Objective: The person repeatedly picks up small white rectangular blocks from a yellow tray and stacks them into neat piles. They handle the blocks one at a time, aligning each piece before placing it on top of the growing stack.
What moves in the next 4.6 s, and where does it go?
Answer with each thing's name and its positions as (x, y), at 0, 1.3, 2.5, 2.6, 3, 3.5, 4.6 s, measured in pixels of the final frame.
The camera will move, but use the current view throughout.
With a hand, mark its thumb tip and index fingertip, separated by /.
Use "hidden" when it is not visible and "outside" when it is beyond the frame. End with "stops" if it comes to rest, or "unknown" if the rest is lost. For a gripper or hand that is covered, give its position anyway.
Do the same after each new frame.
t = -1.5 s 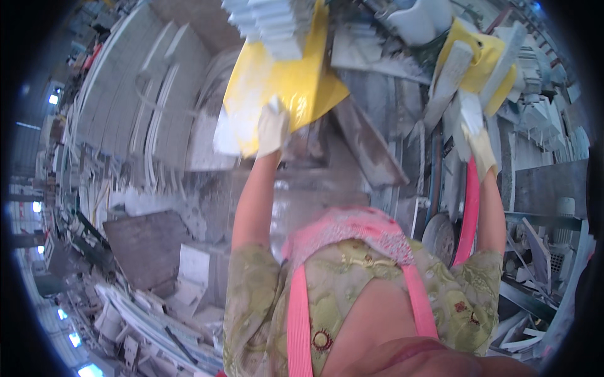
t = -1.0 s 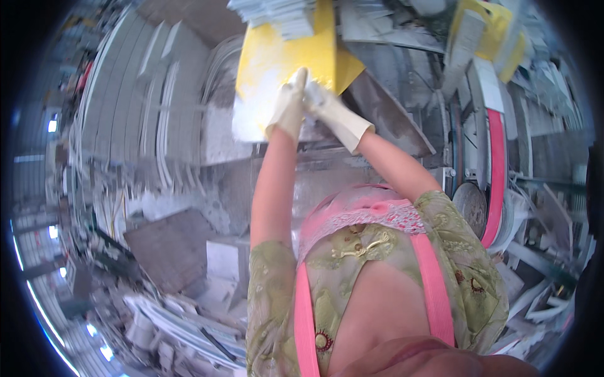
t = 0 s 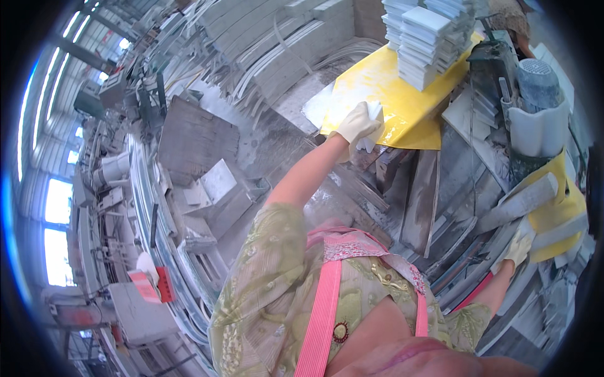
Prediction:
small white block: hidden (469, 303) (482, 284) (483, 284) (479, 224) (379, 128) hidden
left hand: (378, 122)/(364, 110) (377, 119)/(370, 108) (376, 119)/(367, 105) (377, 121)/(364, 106) (383, 124)/(374, 115) (393, 117)/(379, 113) (391, 132)/(369, 107)
right hand: (517, 232)/(527, 237) (440, 325)/(468, 316) (471, 295)/(493, 282) (475, 293)/(494, 282) (493, 218)/(494, 213) (369, 137)/(385, 122) (450, 283)/(452, 288)

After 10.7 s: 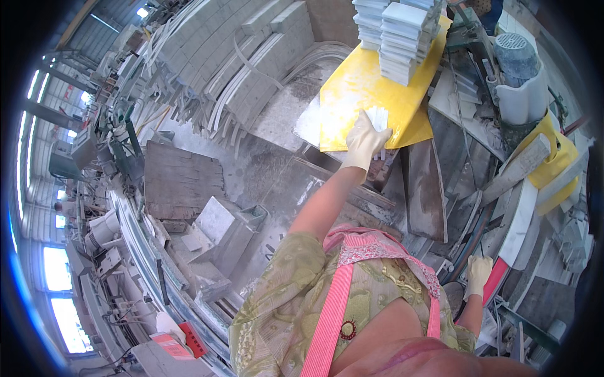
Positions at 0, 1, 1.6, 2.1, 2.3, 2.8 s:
left hand: (389, 133)/(357, 112) (382, 130)/(354, 111) stops

